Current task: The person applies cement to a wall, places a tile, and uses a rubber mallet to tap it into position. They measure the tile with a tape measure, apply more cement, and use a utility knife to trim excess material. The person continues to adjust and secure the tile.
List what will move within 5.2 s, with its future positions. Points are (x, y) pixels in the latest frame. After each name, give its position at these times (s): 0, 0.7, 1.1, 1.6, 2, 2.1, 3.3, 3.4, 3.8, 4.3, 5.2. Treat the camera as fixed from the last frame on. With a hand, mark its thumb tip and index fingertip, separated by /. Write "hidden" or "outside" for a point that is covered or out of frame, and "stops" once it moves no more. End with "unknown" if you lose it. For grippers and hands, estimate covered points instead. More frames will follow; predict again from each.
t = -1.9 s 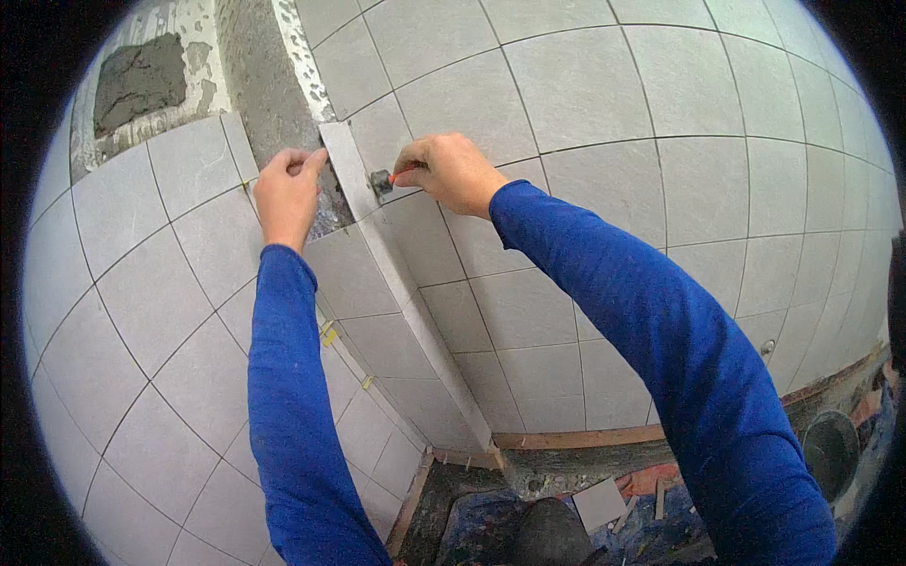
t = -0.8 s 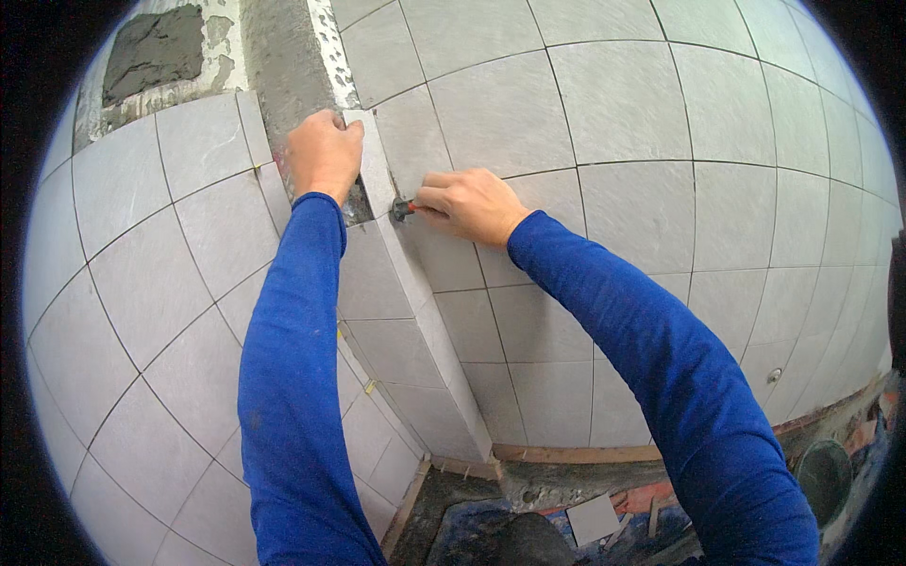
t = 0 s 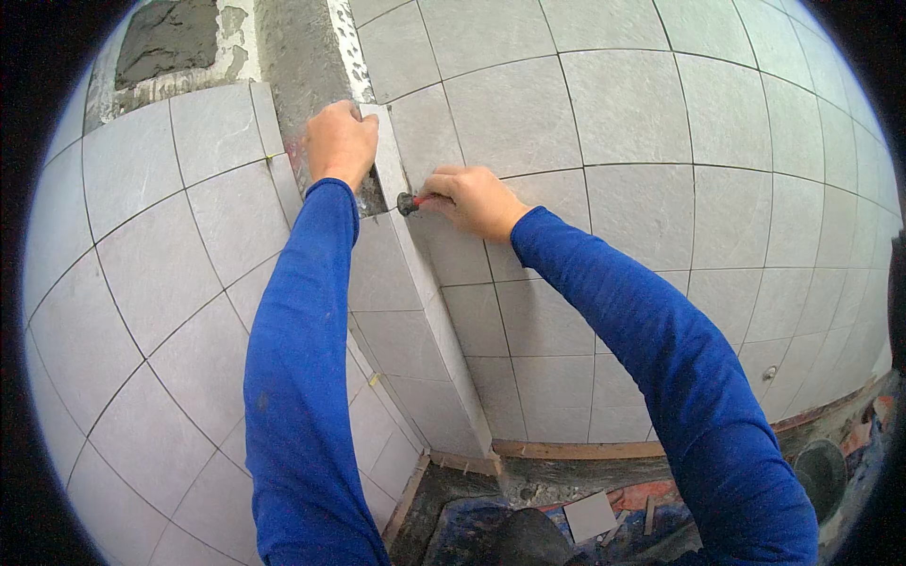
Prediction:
left hand: (371, 117)/(354, 125) (363, 119)/(341, 132) (366, 123)/(342, 137) (362, 128)/(336, 137) (360, 129)/(335, 138) (358, 128)/(331, 134) (356, 133)/(331, 135) (357, 141)/(335, 139) (360, 164)/(344, 168) (338, 186)/(329, 193) (366, 122)/(356, 107)

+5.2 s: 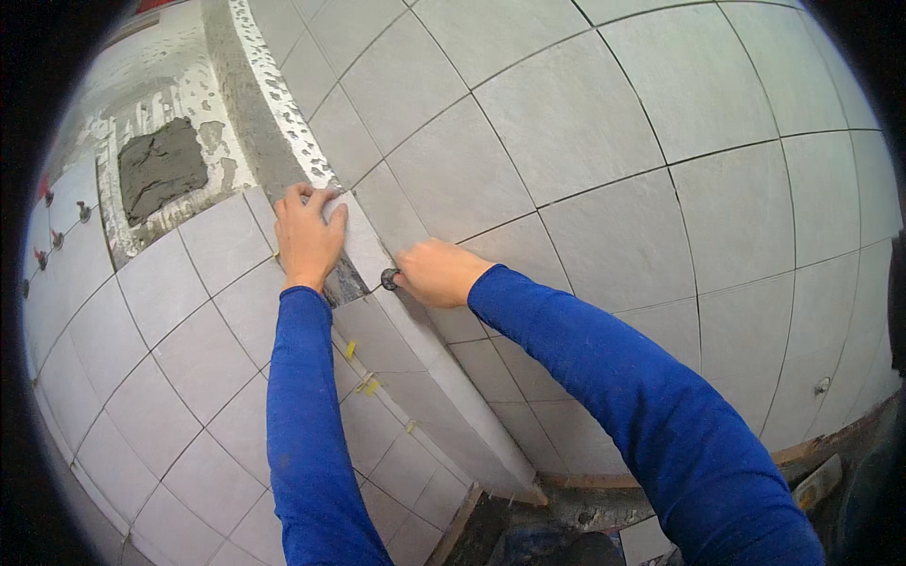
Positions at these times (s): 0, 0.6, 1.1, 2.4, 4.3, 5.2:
left hand: (342, 209)/(331, 196) (347, 216)/(336, 210) (341, 211)/(332, 204) (391, 291)/(394, 274) (396, 295)/(378, 274) (400, 277)/(384, 284)
right hand: (404, 283)/(415, 277) (414, 300)/(424, 295) (405, 288)/(417, 282) (416, 280)/(416, 273) stops

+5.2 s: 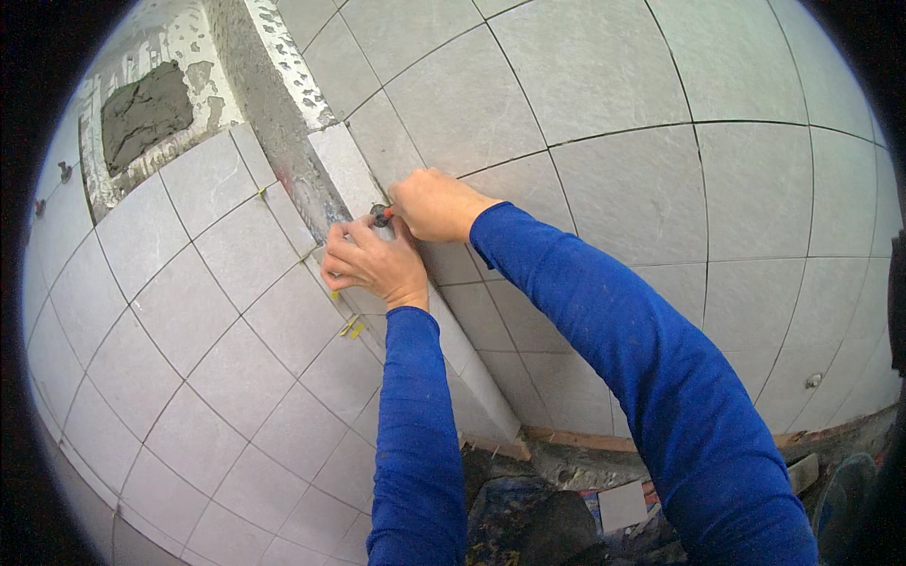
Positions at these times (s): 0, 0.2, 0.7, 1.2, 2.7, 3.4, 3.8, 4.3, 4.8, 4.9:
black and red tile leveler: (382, 215) (382, 215) (385, 213) (384, 213) hidden hidden (376, 190) (420, 249) stops
narrow light grey tile strip: (348, 170) (348, 170) (348, 170) (348, 170) (339, 152) (348, 165) (354, 177) stops
left hand: (391, 214)/(374, 221) (394, 216)/(374, 219) (389, 229)/(383, 215) (325, 139)/(295, 129) (327, 176)/(314, 176) (331, 170)/(321, 173) (332, 213)/(337, 233) (408, 259)/(436, 262) (410, 253)/(429, 253) (410, 250)/(427, 249)
right hand: (402, 219)/(410, 210) (404, 219)/(409, 209) (409, 222)/(408, 210) (399, 215)/(406, 205) (372, 178)/(363, 137) (376, 183)/(362, 151) (399, 182)/(399, 170) (429, 250)/(444, 246) (436, 261)/(445, 255) (436, 260)/(444, 254)

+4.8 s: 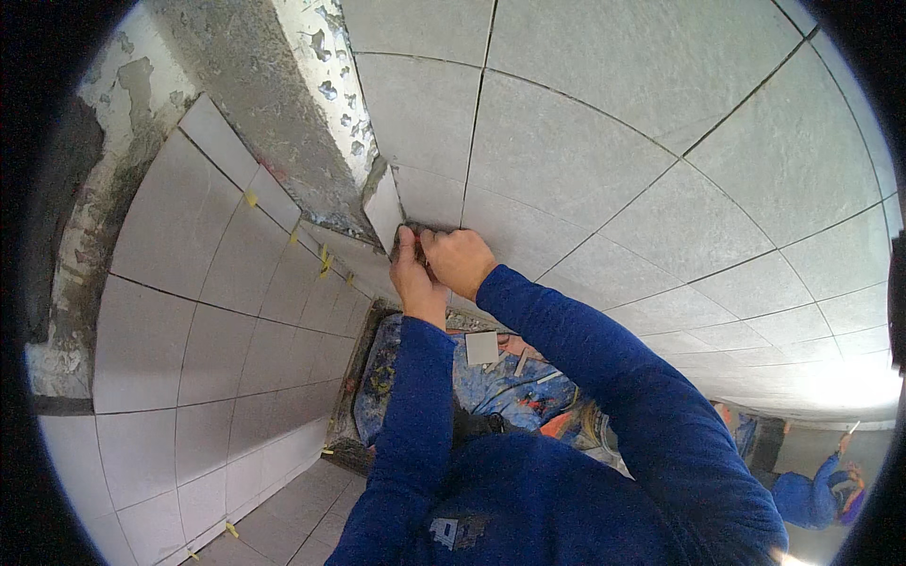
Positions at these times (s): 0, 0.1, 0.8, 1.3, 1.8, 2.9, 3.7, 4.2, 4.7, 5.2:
left hand: (400, 231)/(416, 232) (400, 229)/(415, 229) (403, 220)/(414, 222) (399, 225)/(416, 235) (397, 218)/(409, 238) (351, 328)/(354, 323) (368, 214)/(365, 201) (356, 208)/(355, 197) (348, 210)/(342, 203) (463, 339)/(447, 332)
right hand: (430, 257)/(434, 246) (429, 255)/(433, 245) (429, 250)/(432, 243) (424, 240)/(428, 258) (410, 231)/(414, 242) (424, 265)/(435, 232) (377, 234)/(401, 195) (366, 234)/(392, 186) (376, 249)/(390, 223) (519, 523)/(518, 524)

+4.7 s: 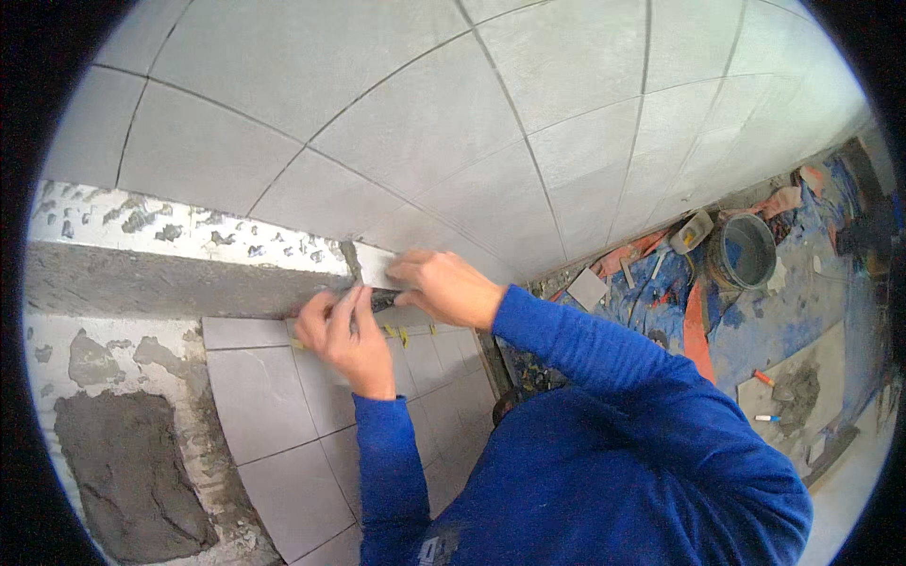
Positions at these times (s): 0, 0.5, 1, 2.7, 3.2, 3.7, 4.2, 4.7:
left hand: (359, 296)/(350, 295) (529, 305)/(514, 310) (731, 243)/(721, 221) unknown
right hand: (408, 300)/(401, 274) (717, 415)/(717, 416) (709, 460)/(706, 461) (807, 390)/(805, 386) (804, 422)/(804, 417) (765, 448)/(765, 446) (743, 417)/(742, 415) (752, 415)/(750, 421)

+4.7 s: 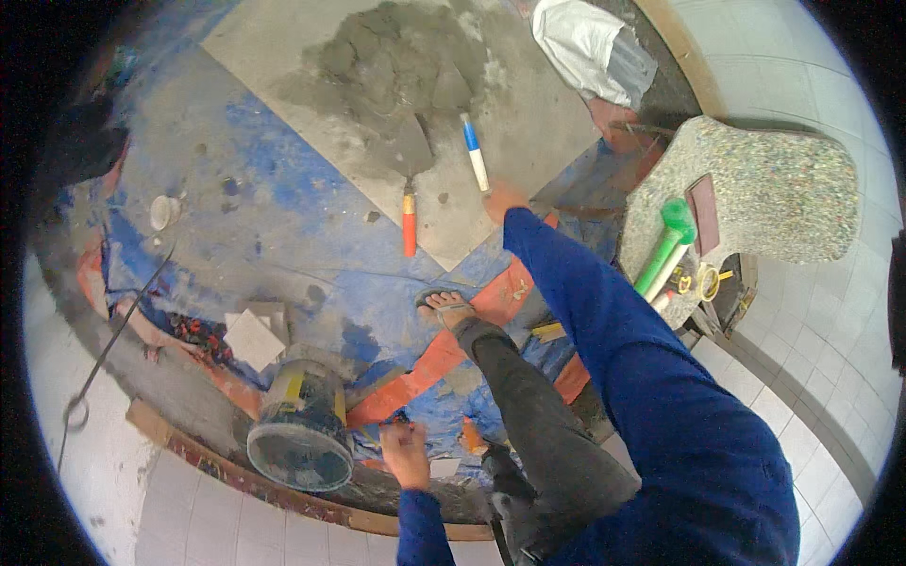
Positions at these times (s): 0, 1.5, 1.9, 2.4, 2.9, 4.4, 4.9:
trowel with blue and white handle: (469, 132) (524, 261) (467, 460) outside outside outside outside
left hand: (421, 429)/(412, 430) (407, 233)/(391, 224) (456, 533)/(446, 534) outside outside unknown
right hand: (484, 199)/(492, 184) (517, 290)/(523, 273) (483, 468)/(481, 440) outside outside outside outside

